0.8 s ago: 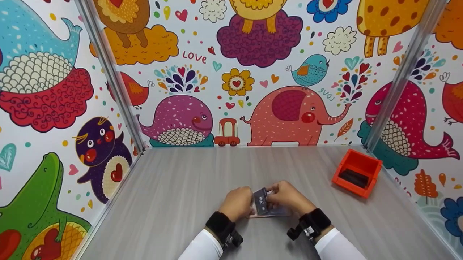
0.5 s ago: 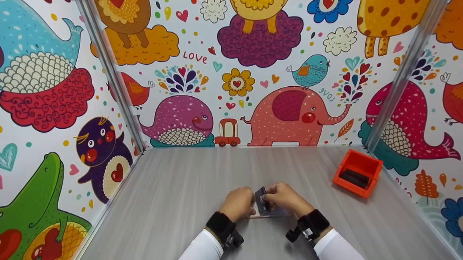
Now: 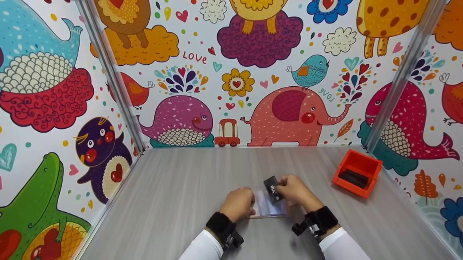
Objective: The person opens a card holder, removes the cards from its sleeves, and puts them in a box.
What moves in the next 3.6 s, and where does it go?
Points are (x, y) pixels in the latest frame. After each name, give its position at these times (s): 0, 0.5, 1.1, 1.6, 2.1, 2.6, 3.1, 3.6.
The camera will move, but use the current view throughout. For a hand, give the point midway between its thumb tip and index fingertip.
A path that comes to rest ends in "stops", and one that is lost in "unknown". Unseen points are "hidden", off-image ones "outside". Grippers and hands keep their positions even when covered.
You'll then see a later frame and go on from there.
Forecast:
dark gray VIP card: (273, 188) (315, 165) (352, 166) (353, 172) (347, 176) stops
right hand: (275, 192) (319, 168) (357, 171) (361, 178) (353, 182) (349, 185) (346, 189) (346, 180)

